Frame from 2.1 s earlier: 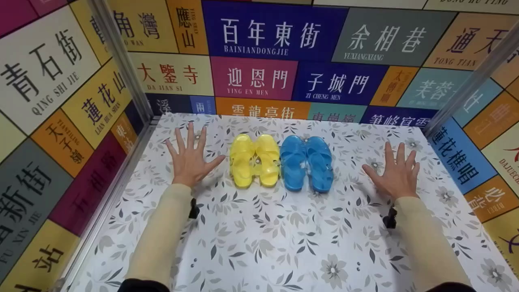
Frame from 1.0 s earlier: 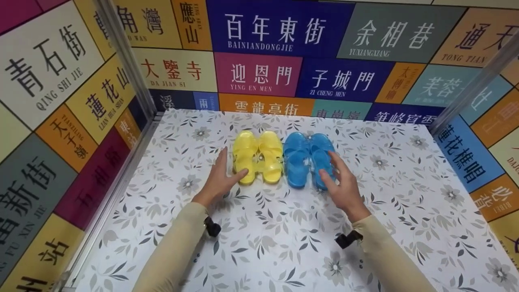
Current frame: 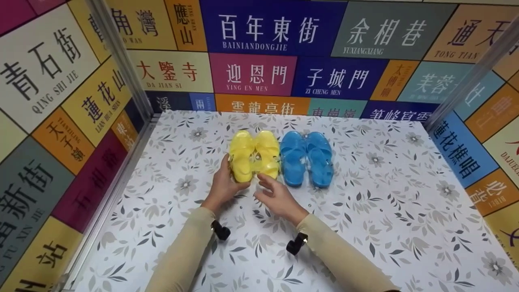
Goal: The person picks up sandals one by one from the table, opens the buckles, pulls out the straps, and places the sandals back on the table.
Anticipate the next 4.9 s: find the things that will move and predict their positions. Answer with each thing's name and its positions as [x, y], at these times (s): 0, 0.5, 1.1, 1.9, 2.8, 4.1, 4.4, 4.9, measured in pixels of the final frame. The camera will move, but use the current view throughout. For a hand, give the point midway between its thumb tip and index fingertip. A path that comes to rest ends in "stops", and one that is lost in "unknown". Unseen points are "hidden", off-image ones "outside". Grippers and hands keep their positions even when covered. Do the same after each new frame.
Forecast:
yellow sandal: [242, 157] [241, 157] [241, 156] [240, 160] [239, 166] [238, 178] stops
left hand: [244, 165] [244, 165] [244, 166] [243, 171] [240, 179] [236, 191] stops
right hand: [262, 179] [257, 176] [254, 175] [253, 178] [254, 185] [252, 199] [257, 192] [253, 197]

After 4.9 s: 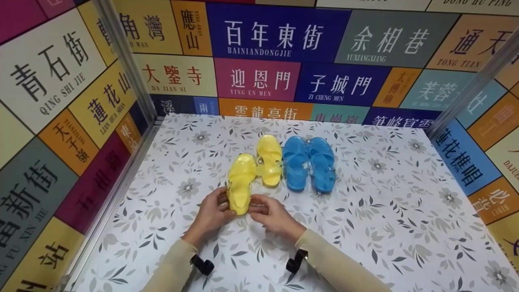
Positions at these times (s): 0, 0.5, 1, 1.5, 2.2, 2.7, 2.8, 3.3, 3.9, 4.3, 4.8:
right hand: [255, 201] [255, 206] [256, 208] [260, 196] [237, 186] [233, 190] stops

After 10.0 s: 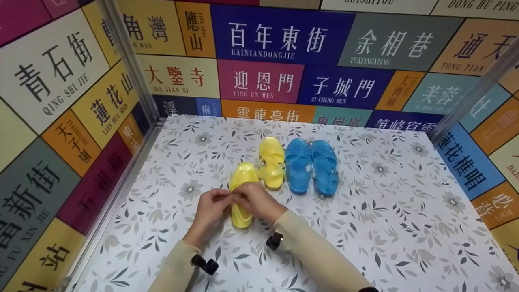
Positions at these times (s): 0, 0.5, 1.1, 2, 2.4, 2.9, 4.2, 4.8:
left hand: [238, 191] [242, 186] [247, 192] [249, 191] [246, 191] stops
right hand: [237, 193] [239, 186] [245, 185] [245, 189] [247, 187] [243, 190] [245, 191] [249, 189]

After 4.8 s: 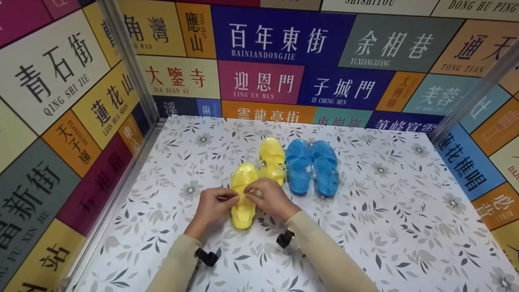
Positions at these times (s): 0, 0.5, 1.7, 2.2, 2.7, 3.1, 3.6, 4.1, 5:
yellow sandal: [244, 195] [244, 195] [244, 195] [244, 196] [243, 193] [242, 185] [243, 176] [243, 169] [245, 163]
left hand: [244, 192] [246, 192] [240, 198] [242, 207] [242, 206] [243, 200] [244, 191] [244, 183] [245, 175]
right hand: [249, 190] [244, 191] [253, 194] [254, 213] [250, 212] [249, 203] [252, 193] [253, 186] [253, 184]

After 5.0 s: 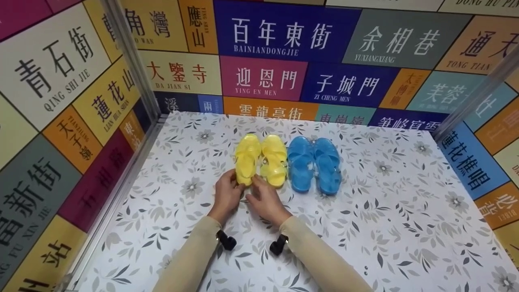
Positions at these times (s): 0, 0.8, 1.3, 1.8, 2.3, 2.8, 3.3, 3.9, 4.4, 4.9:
left hand: [247, 172] [248, 175] [250, 189] [273, 190] [276, 178] [276, 176] [276, 182] stops
right hand: [255, 181] [255, 185] [263, 193] [282, 188] stops

